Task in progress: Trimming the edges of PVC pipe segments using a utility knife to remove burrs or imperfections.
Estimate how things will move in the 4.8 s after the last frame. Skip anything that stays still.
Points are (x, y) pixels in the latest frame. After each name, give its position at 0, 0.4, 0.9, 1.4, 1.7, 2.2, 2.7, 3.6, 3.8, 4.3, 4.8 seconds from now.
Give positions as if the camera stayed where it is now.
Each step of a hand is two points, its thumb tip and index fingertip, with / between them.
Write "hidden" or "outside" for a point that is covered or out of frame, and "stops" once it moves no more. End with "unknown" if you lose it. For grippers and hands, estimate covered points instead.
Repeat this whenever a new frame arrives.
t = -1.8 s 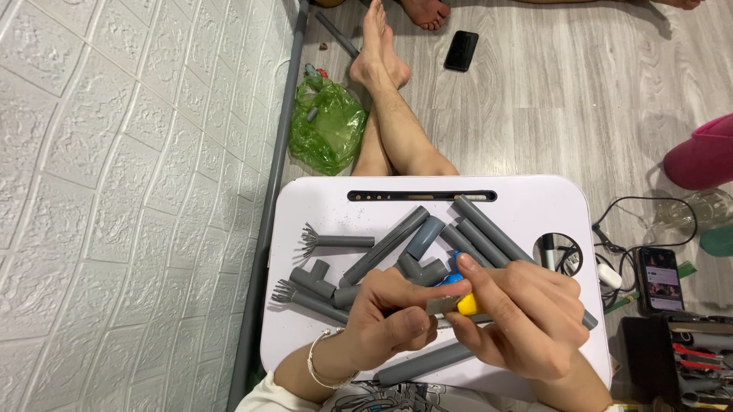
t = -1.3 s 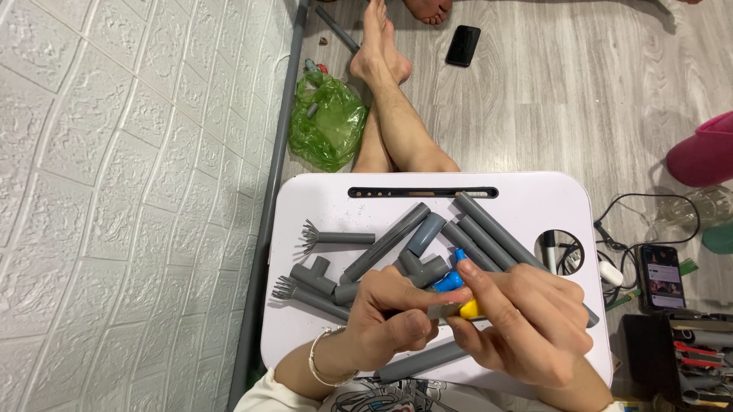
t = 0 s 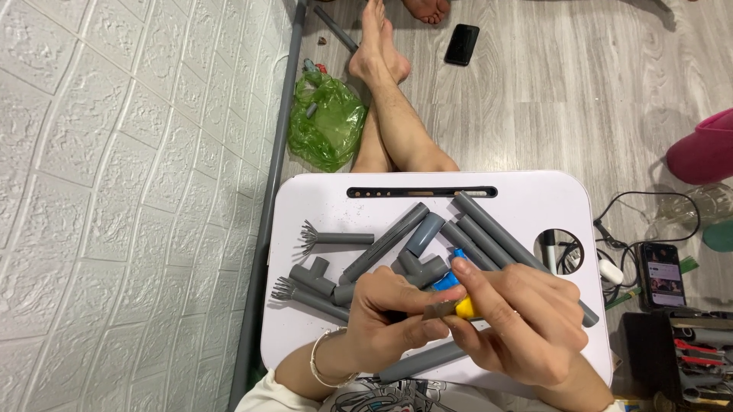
right hand: (447, 301)/(460, 260) (448, 301)/(462, 262) (445, 300)/(460, 265) (445, 300)/(460, 265) (442, 299)/(460, 266) (447, 306)/(458, 267) stops

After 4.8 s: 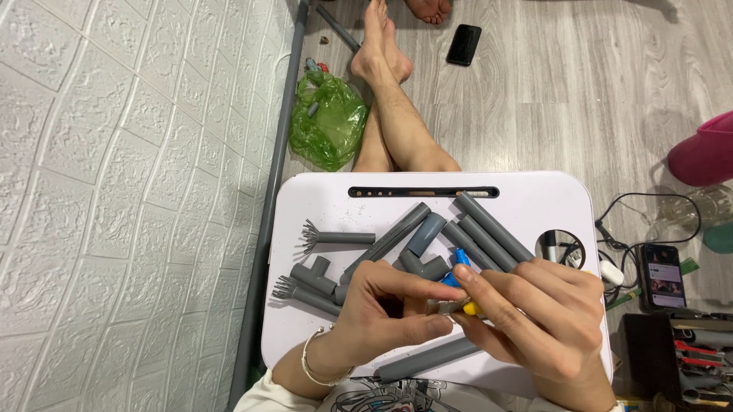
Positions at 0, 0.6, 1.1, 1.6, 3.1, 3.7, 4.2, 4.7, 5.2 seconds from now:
yellow utility knife: (471, 308) (470, 312) (469, 312) (469, 312) (464, 324) (462, 322) (465, 324) (462, 334) (458, 333)
left hand: (445, 330)/(456, 299) (446, 331)/(454, 306) (445, 332)/(452, 307) (446, 332)/(451, 310) (448, 347)/(454, 320) (445, 346)/(448, 322) (445, 352)/(456, 312) (451, 346)/(459, 322) (446, 346)/(454, 325)
right hand: (456, 297)/(458, 271) (457, 300)/(458, 276) (461, 298)/(458, 277) (461, 297)/(458, 278) (440, 319)/(451, 283) (442, 318)/(451, 284) (436, 327)/(454, 277) (439, 340)/(452, 283) (439, 335)/(445, 291)

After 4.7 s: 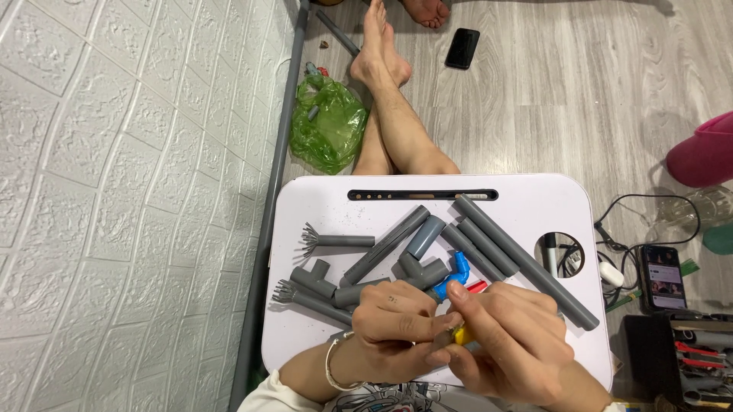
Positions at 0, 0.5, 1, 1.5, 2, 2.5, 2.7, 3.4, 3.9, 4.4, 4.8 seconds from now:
yellow utility knife: (463, 335) (458, 334) (458, 332) (527, 329) (518, 343) (549, 330) (552, 330) (523, 347) (540, 342) (556, 278) (520, 251)
left hand: (452, 347)/(459, 324) (447, 347)/(454, 327) (446, 347)/(450, 331) (426, 329)/(459, 296) (457, 340)/(473, 288) (433, 312)/(470, 299) (423, 295)/(468, 294) (461, 326)/(475, 284) (466, 331)/(482, 298) (405, 257)/(445, 245) (403, 244)/(455, 230)
right hand: (440, 342)/(453, 284) (440, 336)/(445, 292) (441, 335)/(446, 291) (467, 298)/(482, 280) (474, 288)/(480, 281) (497, 300)/(502, 291) (512, 296)/(513, 296) (484, 284)/(484, 279) (491, 294)/(499, 300) (509, 259)/(523, 224) (510, 254)/(521, 195)

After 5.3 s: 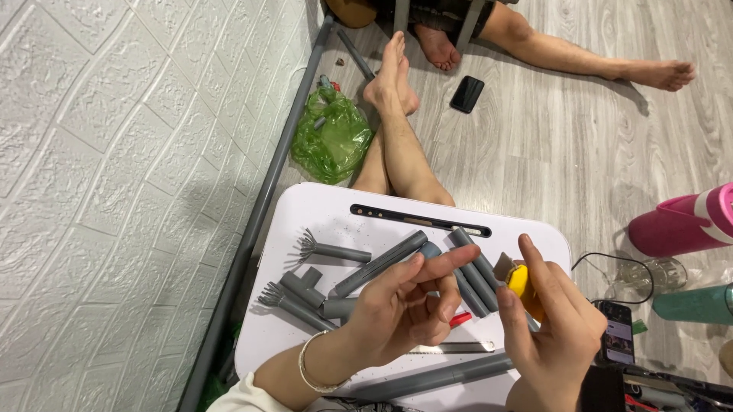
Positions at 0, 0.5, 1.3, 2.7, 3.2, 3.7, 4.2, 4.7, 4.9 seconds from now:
yellow utility knife: (520, 286) (514, 296) (526, 303) (467, 309) (468, 310) (468, 311) (465, 312) (463, 314) (462, 319)
left hand: (420, 255)/(476, 252) (379, 236)/(456, 234) (383, 234)/(460, 237) (456, 322)/(478, 291) (453, 324)/(472, 296) (450, 325)/(463, 298) (446, 314)/(478, 281) (455, 328)/(476, 285) (456, 334)/(469, 293)
right hand: (502, 285)/(526, 242) (533, 271)/(479, 244) (554, 279)/(487, 248) (453, 303)/(476, 264) (454, 304)/(476, 267) (452, 305)/(476, 270) (449, 312)/(471, 268) (452, 314)/(462, 280) (451, 317)/(460, 278)

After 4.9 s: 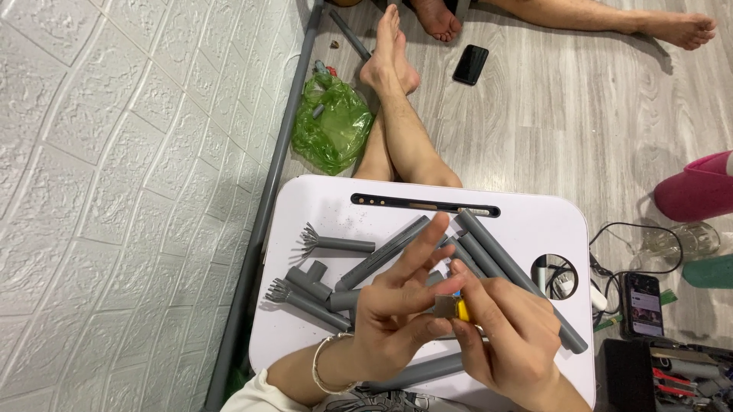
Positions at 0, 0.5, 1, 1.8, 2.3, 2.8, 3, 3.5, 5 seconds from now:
left hand: (451, 327)/(462, 284) (453, 329)/(458, 295) (450, 329)/(457, 302) (448, 331)/(457, 306) (450, 332)/(455, 311) (442, 319)/(445, 301) (432, 327)/(450, 273) (442, 331)/(461, 282) (450, 322)/(464, 289)
right hand: (451, 307)/(457, 267) (442, 311)/(460, 273) (440, 310)/(460, 274) (448, 306)/(464, 277) (447, 304)/(466, 277) (460, 297)/(481, 270) (465, 300)/(482, 265) (448, 302)/(460, 274) (455, 296)/(469, 264)

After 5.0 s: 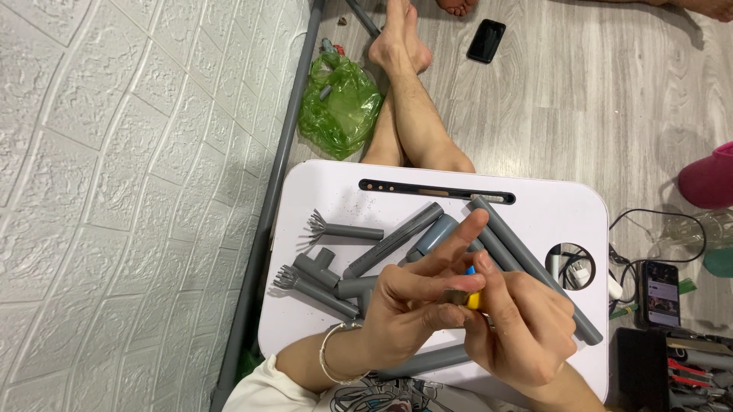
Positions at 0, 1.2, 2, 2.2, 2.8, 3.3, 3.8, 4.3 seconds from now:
yellow utility knife: (473, 300) (513, 288) (468, 306) (467, 306) (466, 304) (467, 304) (512, 287) (472, 315)
left hand: (462, 319)/(478, 285) (426, 287)/(475, 268) (461, 321)/(489, 261) (459, 322)/(489, 268) (459, 318)/(481, 283) (457, 321)/(479, 283) (445, 318)/(479, 273) (430, 321)/(490, 256)
right hand: (466, 289)/(482, 257) (497, 283)/(521, 239) (453, 310)/(467, 266) (454, 307)/(467, 274) (455, 301)/(466, 267) (451, 300)/(475, 262) (501, 279)/(534, 237) (457, 316)/(472, 274)

